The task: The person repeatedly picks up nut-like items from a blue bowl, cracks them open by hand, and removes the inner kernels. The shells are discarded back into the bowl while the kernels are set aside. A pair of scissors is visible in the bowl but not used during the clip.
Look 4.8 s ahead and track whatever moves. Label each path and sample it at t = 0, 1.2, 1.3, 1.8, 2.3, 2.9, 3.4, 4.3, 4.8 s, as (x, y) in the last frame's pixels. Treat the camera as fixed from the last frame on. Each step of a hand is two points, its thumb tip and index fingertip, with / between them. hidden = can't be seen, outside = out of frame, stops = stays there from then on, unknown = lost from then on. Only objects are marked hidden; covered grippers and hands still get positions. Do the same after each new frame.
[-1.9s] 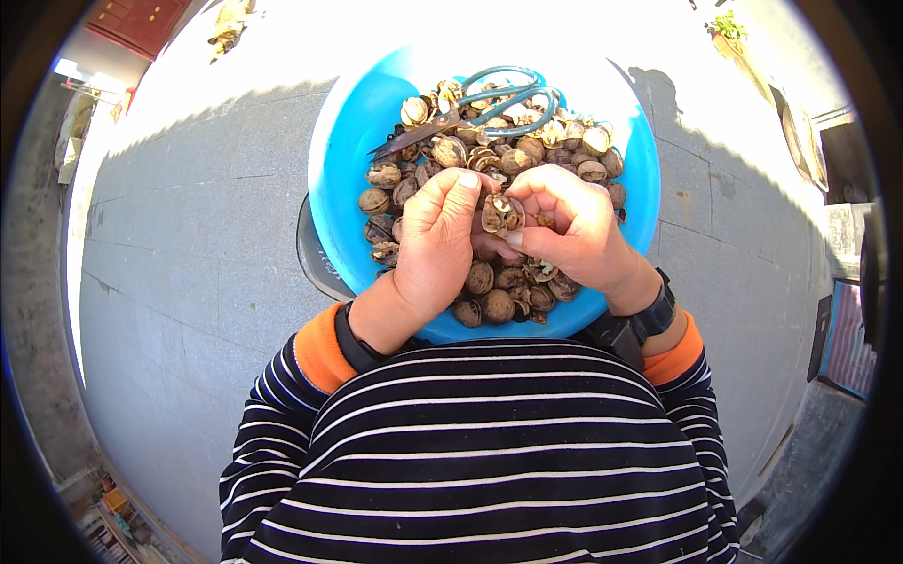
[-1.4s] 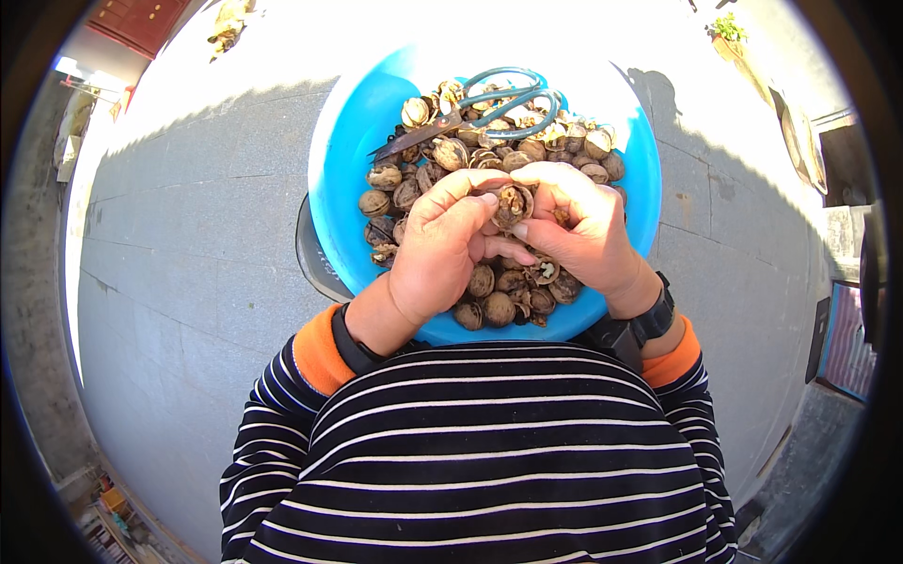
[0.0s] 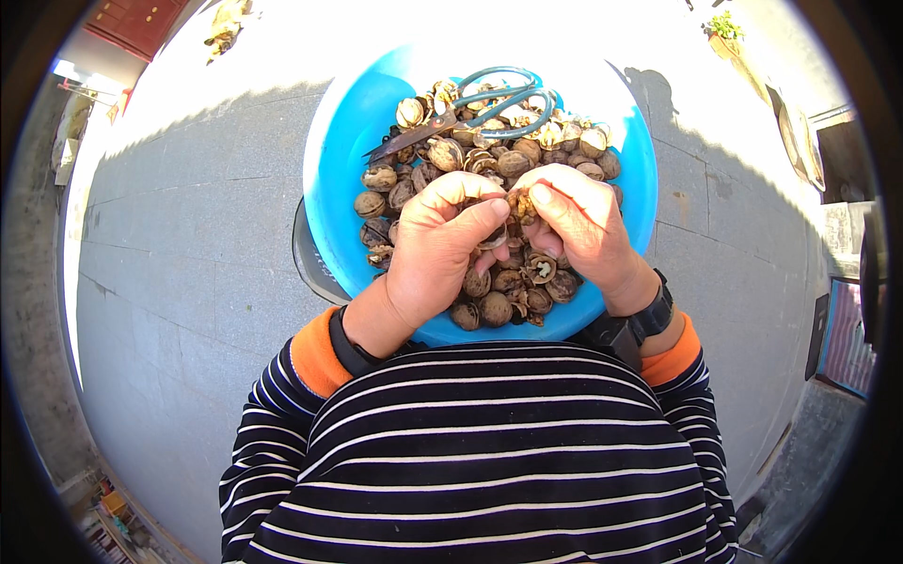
cracked dark walnut: (505, 216) (494, 223) (493, 223) (499, 217) (499, 224) (501, 228) (490, 227) (498, 223) (474, 243)
dark walnut kernel pieces: (523, 207) (535, 195) (537, 195) (543, 210) (542, 201) (546, 198) (539, 209) (541, 215) (525, 219)
left hand: (494, 201)/(505, 197) (487, 196)/(516, 194) (485, 196)/(515, 191) (488, 200)/(512, 186) (497, 205)/(522, 193) (497, 211)/(519, 195) (485, 197)/(502, 194) (496, 216)/(502, 207) (469, 186)/(501, 200)
right hand: (541, 190)/(516, 191) (547, 182)/(520, 180) (554, 174)/(524, 176) (541, 185)/(519, 189) (517, 213)/(509, 195) (527, 204)/(514, 195) (554, 166)/(511, 188) (520, 230)/(512, 204) (542, 204)/(531, 202)

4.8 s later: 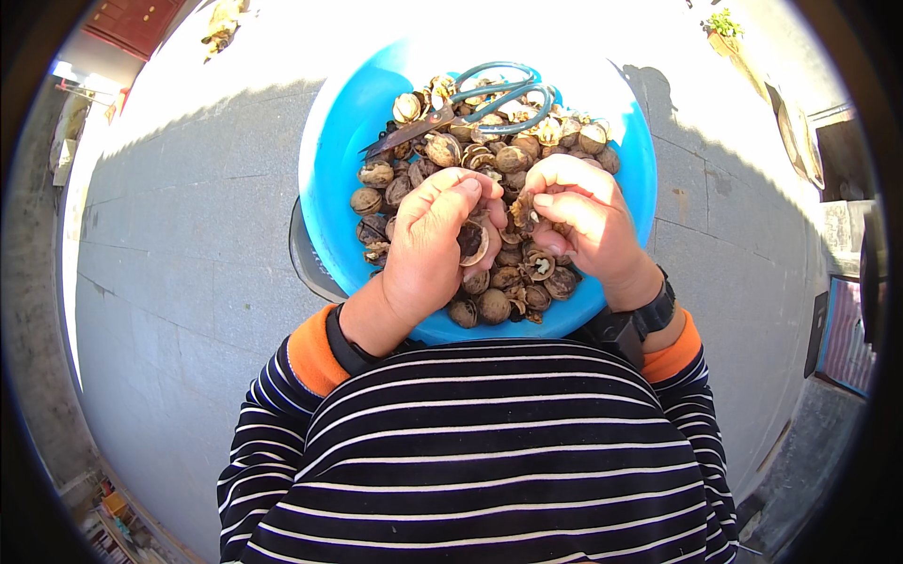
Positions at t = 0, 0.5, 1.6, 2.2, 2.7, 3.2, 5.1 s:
cracked dark walnut: (473, 238) (453, 226) (459, 223) (464, 226) (473, 248) (454, 248) (470, 255)
dark walnut kernel pieces: (525, 214) (578, 203) hidden hidden hidden (660, 339) hidden
left hand: (468, 181)/(500, 195) (450, 174)/(475, 175) (448, 163)/(477, 172) (458, 163)/(489, 175) (507, 199)/(519, 194) (479, 200)/(495, 194) (485, 189)/(499, 218)
right hand: (542, 198)/(531, 197) (589, 172)/(576, 176) (537, 199)/(538, 187) (534, 179)/(547, 179) (603, 153)/(582, 168) (666, 307)/(651, 323) (614, 202)/(611, 188)

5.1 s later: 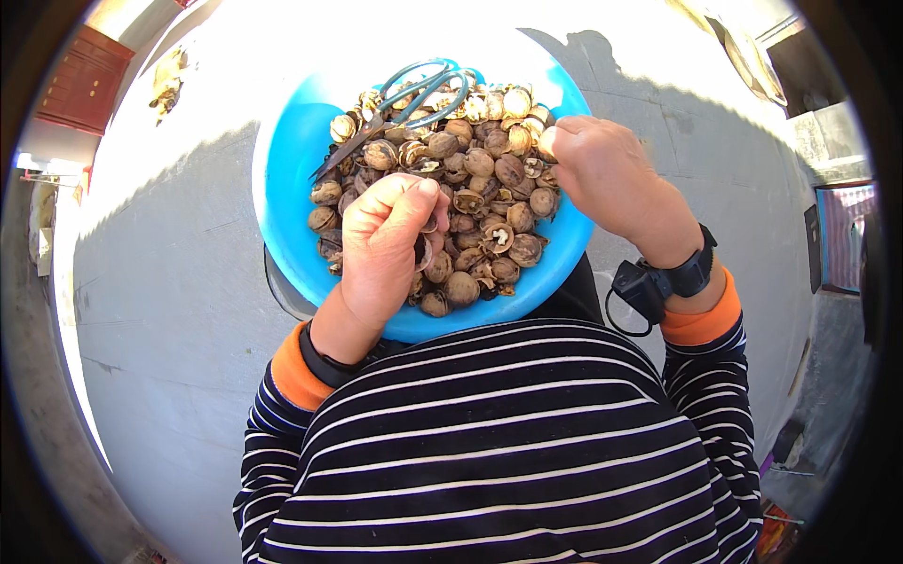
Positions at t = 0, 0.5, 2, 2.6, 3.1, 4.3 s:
cracked brown walnut: hidden hidden (449, 184) (451, 185) (434, 170) (442, 180)
left hand: (423, 184)/(443, 207) (435, 190)/(459, 197) (444, 193)/(453, 162) (438, 196)/(449, 163) (400, 178)/(441, 158) (431, 187)/(458, 188)
right hand: (559, 165)/(554, 152) (563, 187)/(562, 189) (460, 163)/(441, 178) (459, 159)/(443, 172) (467, 151)/(448, 161) (458, 152)/(448, 159)

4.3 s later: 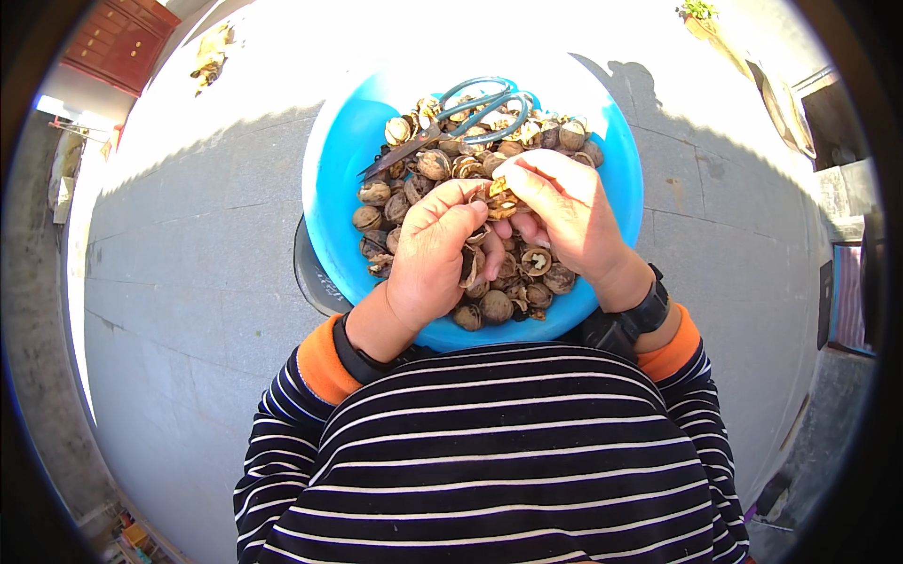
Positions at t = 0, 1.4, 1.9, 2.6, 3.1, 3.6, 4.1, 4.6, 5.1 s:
cracked brown walnut: (495, 200) (491, 203) (490, 200) (458, 192) (447, 190) (449, 194) (438, 190) (457, 195) (487, 201)
golden walnut kernel piece: hidden hidden (513, 194) (592, 219) (634, 338) (596, 316) hidden hidden hidden
left hand: (485, 205)/(510, 210) (478, 199)/(500, 190) (480, 203)/(502, 188) (470, 199)/(482, 198) (458, 197)/(473, 195) (461, 201)/(473, 195) (452, 190)/(461, 180) (472, 196)/(482, 183) (506, 211)/(512, 196)
right hand: (514, 176)/(503, 180) (523, 190)/(514, 184) (523, 194)/(513, 183) (607, 211)/(588, 201) (637, 334)/(633, 328) (646, 297)/(638, 297) (554, 226)/(545, 208) (508, 213)/(497, 197) (516, 182)/(498, 188)

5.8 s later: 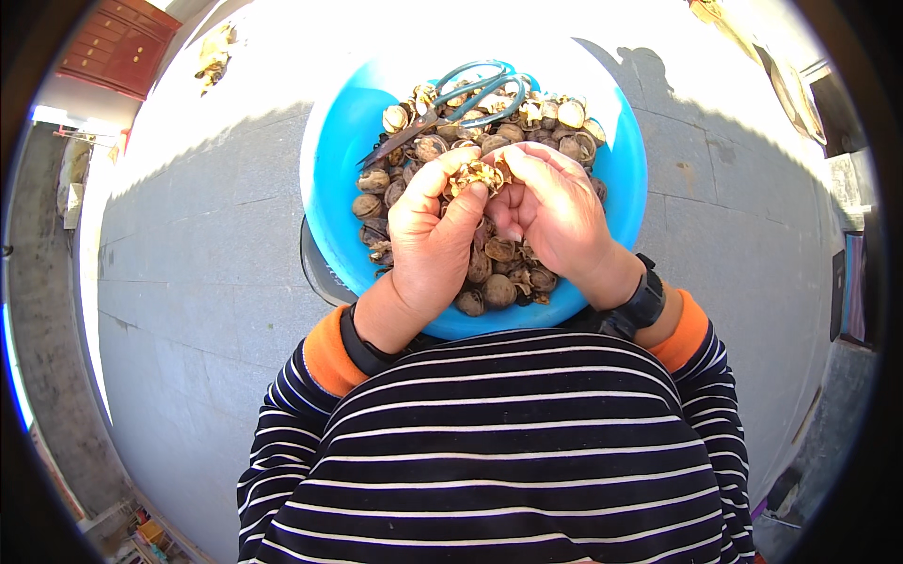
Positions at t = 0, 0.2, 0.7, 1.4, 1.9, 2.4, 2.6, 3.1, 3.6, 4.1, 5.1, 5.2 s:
left hand: (479, 183)/(482, 153) (476, 183)/(482, 161) (487, 192)/(489, 173) (474, 188)/(475, 168) (473, 181)/(479, 165) (472, 182)/(475, 170) (474, 183)/(478, 172) (484, 183)/(483, 174) (489, 187)/(492, 176) (459, 184)/(475, 165) (493, 203)/(496, 158) (495, 203)/(497, 153)
right hand: (508, 156)/(490, 169) (504, 161)/(483, 176) (501, 163)/(490, 178) (494, 153)/(479, 164) (499, 150)/(482, 163) (501, 158)/(486, 164) (496, 166)/(484, 166) (496, 167)/(485, 169) (508, 152)/(495, 170) (542, 155)/(524, 169) (511, 189)/(506, 165) (515, 187)/(508, 163)

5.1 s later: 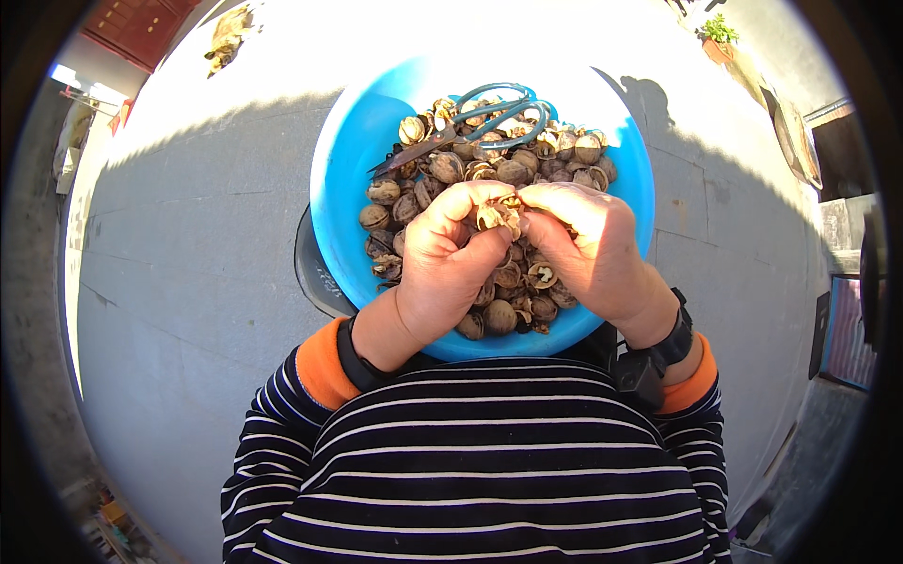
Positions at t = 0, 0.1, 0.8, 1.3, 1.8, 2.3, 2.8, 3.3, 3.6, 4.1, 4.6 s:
cracked brown walnut: (497, 216) (498, 217) (510, 224) (510, 217) (505, 217) (505, 220) (493, 218) (492, 222) (480, 221) (477, 215) (500, 243)
small yellow walnut kernel piece: hidden hidden hidden hidden hidden (537, 208) (532, 213) (592, 232) (657, 328) hidden hidden
left hand: (507, 231)/(515, 186) (509, 231)/(517, 182) (512, 237)/(529, 197) (507, 230)/(526, 206) (511, 230)/(520, 199) (511, 234)/(520, 209) (512, 225)/(517, 208) (518, 236)/(518, 215) (498, 227)/(502, 215) (495, 220)/(506, 205) (473, 172)/(524, 211)
right hand: (527, 220)/(524, 196) (531, 218)/(527, 194) (537, 225)/(539, 222) (543, 224)/(543, 228) (542, 217)/(531, 204) (554, 213)/(538, 205) (547, 218)/(536, 205) (613, 239)/(599, 224) (664, 333)/(658, 330) (676, 317)/(665, 313) (545, 222)/(520, 188)

